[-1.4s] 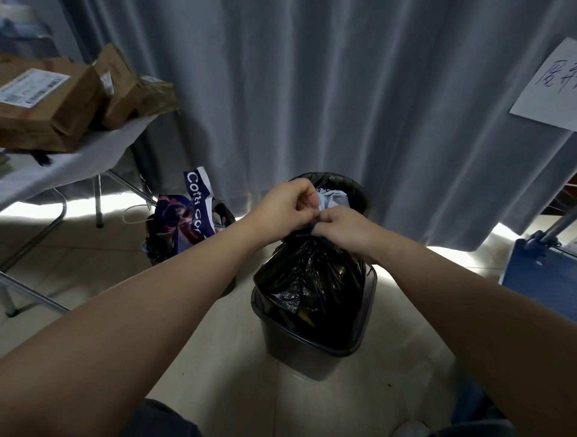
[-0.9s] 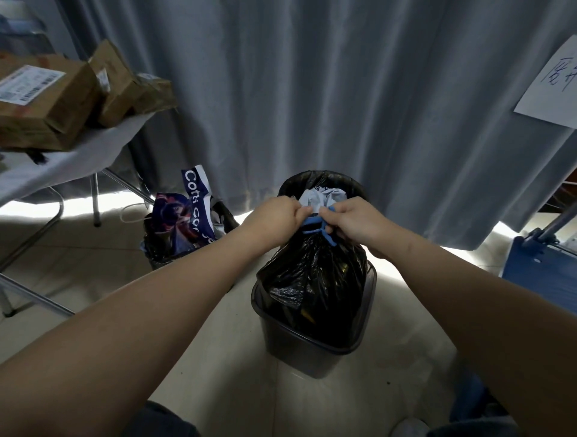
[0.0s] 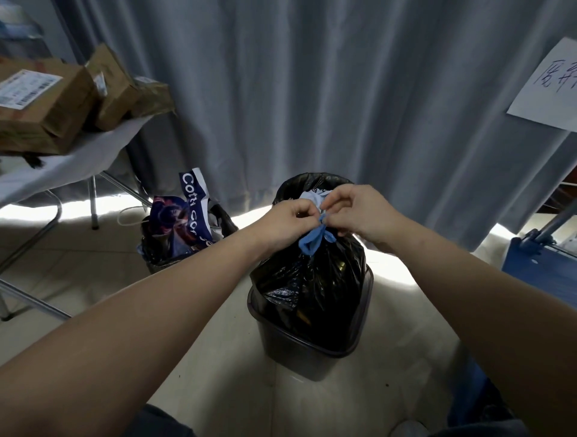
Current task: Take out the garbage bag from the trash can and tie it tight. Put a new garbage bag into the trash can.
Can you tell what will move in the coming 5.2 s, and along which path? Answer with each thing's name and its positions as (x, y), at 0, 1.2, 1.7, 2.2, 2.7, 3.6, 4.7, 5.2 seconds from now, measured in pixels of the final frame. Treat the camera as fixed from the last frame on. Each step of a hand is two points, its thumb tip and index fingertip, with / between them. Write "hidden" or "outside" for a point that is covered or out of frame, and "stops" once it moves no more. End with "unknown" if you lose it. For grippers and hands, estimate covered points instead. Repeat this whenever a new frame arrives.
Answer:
full black garbage bag with blue bow: (309, 281) (310, 280) (315, 283) (324, 235) (139, 157) (206, 335) hidden hidden
new empty black garbage bag: hidden hidden hidden hidden hidden hidden (560, 406) (558, 384)
left hand: (323, 222)/(322, 226) (319, 213)/(323, 220) (334, 238)/(316, 201) (308, 141)/(308, 136) (172, 12)/outside (193, 283)/(178, 271) (517, 429)/(506, 388) (537, 357)/(548, 361)
right hand: (324, 221)/(322, 213) (341, 226)/(345, 231) (347, 227)/(353, 234) (361, 184)/(372, 159) (203, 119)/(201, 83) (223, 280)/(224, 261) outside/(517, 394) (576, 361)/(570, 343)

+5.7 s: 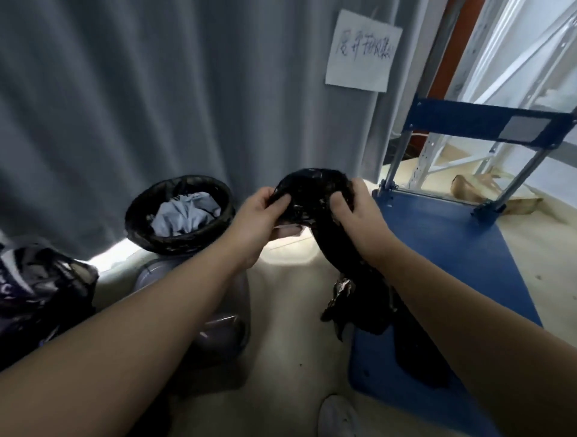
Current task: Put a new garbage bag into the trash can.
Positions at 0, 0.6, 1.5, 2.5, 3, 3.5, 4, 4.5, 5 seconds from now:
new empty black garbage bag: (338, 239) (224, 226) (163, 229) (128, 249) (133, 269) (150, 269) (138, 223) (37, 239) (13, 212)
left hand: (288, 196)/(291, 197) (235, 234)/(228, 213) (152, 200)/(152, 195) outside (94, 166)/(100, 150) (116, 151)/(104, 152) (25, 56)/(7, 57) (4, 34)/(34, 71) outside
right hand: (319, 192)/(330, 189) (234, 163)/(233, 174) (184, 186)/(168, 189) (249, 239)/(256, 230) (145, 209)/(145, 208) (99, 168)/(97, 47) (135, 72)/(141, 38) outside/(1, 82) (169, 76)/(120, 74)

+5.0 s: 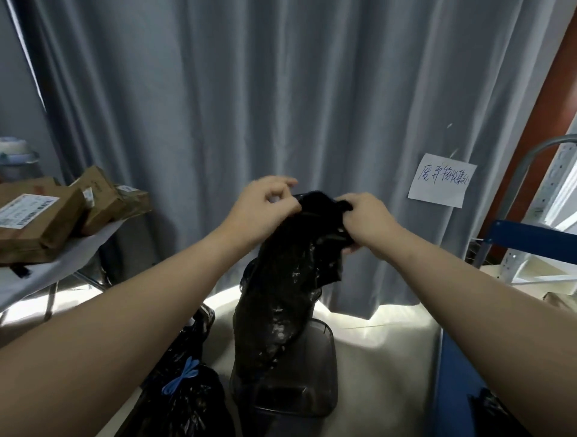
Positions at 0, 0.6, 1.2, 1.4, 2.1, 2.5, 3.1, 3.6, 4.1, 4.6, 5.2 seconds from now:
new empty black garbage bag: (284, 275) (325, 324) (303, 342) (293, 390) (288, 359) (289, 360) (273, 363) (282, 356) (283, 352) (282, 343) (274, 350)
left hand: (295, 203)/(290, 216) (321, 272)/(322, 260) (302, 361)/(280, 327) (280, 341)/(279, 331) (278, 320)/(273, 323) (273, 316)/(273, 320) (283, 317)/(282, 319) (269, 297)/(273, 299) (271, 291)/(257, 299) (241, 308)/(235, 309) (247, 298)/(244, 288)
right hand: (350, 216)/(324, 212) (333, 228)/(307, 222) (331, 291)/(316, 279) (302, 358)/(300, 362) (291, 321)/(296, 307) (290, 313)/(293, 311) (279, 294)/(287, 294) (265, 311)/(270, 298) (277, 309)/(272, 290) (339, 317)/(334, 310) (321, 327)/(315, 315)

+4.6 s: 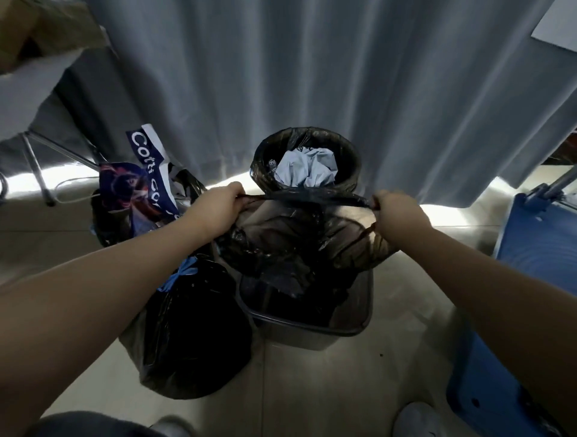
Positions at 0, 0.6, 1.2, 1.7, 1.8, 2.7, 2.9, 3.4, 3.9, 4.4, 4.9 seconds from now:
new empty black garbage bag: (302, 245) (291, 250) (314, 246) (315, 260) (312, 262) (327, 275) (329, 270) (318, 279) (314, 278) (305, 286) (316, 288)
rectangular translucent gray trash can: (305, 293) (305, 293) (305, 293) (305, 293) (305, 293) (305, 293) (305, 293) (314, 288) (312, 283) (305, 286) (314, 288)
left hand: (249, 198)/(241, 199) (257, 185)/(253, 172) (273, 212)/(272, 203) (261, 238)/(259, 250) (254, 233)/(254, 218) (305, 351)/(300, 285) (294, 316)/(285, 283) (262, 305)/(260, 302) (285, 296)/(283, 307) (237, 279)/(240, 291) (273, 277)/(244, 257)
right hand: (383, 218)/(376, 209) (354, 228)/(348, 213) (350, 213)/(357, 217) (356, 229)/(365, 250) (360, 243)/(368, 249) (405, 293)/(400, 291) (409, 293)/(404, 287) (378, 325)/(371, 299) (341, 356)/(341, 328) (360, 291)/(352, 300) (362, 298)/(364, 302)

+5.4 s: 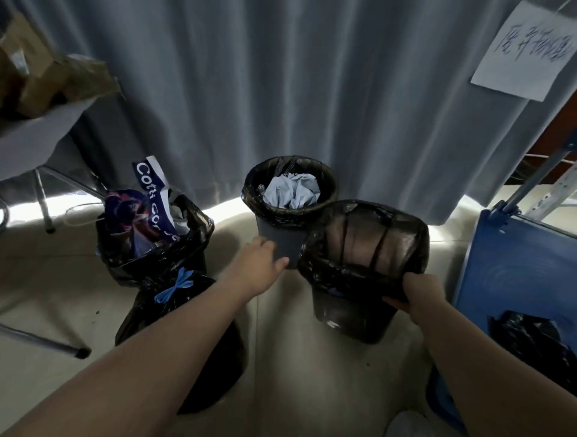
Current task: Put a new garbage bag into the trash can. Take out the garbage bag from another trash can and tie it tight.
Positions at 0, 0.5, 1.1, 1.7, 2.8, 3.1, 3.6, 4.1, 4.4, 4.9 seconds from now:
new empty black garbage bag: (365, 250) (369, 232) (369, 197) (291, 180) (246, 186) stops
rectangular translucent gray trash can: (361, 275) (365, 249) (369, 213) (294, 190) (248, 200) stops
round gray trash can: (288, 212) (289, 199) (275, 256) (295, 307) stops
black garbage bag with crumpled pale wrapping: (289, 191) (290, 184) (275, 245) (285, 283) (285, 283) (287, 294) (295, 291) (291, 287) (291, 288) (294, 282)
left hand: (285, 257)/(273, 247) (291, 220)/(293, 196) (247, 285)/(264, 279) (254, 192)/(239, 198) (240, 230)/(225, 216) (230, 292)/(230, 304) (234, 310)/(241, 314) (230, 270)/(231, 278) (241, 248)/(234, 260) (235, 251)/(230, 257)
right hand: (398, 282)/(397, 279) (377, 264)/(390, 260) (387, 229)/(402, 225) (327, 205)/(326, 202) (302, 227)/(310, 228) (321, 326)/(329, 326) (358, 300)/(351, 302) (351, 274)/(349, 275) (336, 255)/(353, 274) (355, 249)/(355, 253)

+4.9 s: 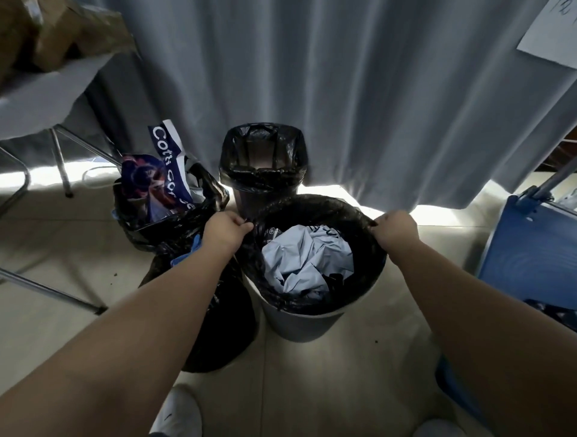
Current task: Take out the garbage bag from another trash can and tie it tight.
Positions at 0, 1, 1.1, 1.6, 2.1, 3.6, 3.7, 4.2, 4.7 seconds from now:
black garbage bag with crumpled pale wrapping: (310, 256) (310, 261) (311, 264) (321, 284) (322, 281) (316, 268) (316, 271) (310, 270) (326, 283)
left hand: (251, 222)/(246, 228) (263, 207)/(255, 201) (258, 221)/(254, 212) (307, 247)/(308, 206) (277, 246)/(264, 210) (238, 198)/(237, 213) (242, 199)/(237, 215) (290, 174)/(278, 159) (362, 239)/(354, 241)
right hand: (375, 226)/(374, 231) (347, 207)/(355, 195) (326, 219)/(343, 199) (337, 221)/(315, 224) (365, 270)/(385, 235) (406, 232)/(407, 233) (408, 229)/(408, 233) (369, 201)/(361, 193) (403, 154)/(415, 138)

